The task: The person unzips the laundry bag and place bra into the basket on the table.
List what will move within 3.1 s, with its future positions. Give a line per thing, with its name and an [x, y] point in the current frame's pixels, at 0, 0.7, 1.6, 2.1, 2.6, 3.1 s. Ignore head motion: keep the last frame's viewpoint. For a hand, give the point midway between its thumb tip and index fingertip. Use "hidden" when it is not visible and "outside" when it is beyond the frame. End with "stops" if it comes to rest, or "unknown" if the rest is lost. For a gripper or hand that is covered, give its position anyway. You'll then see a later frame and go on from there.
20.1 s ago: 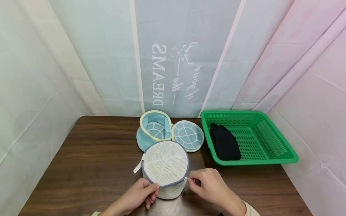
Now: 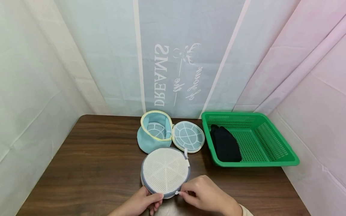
right hand: [183, 199] [188, 195] [196, 189] [198, 185] [199, 182] [200, 179]

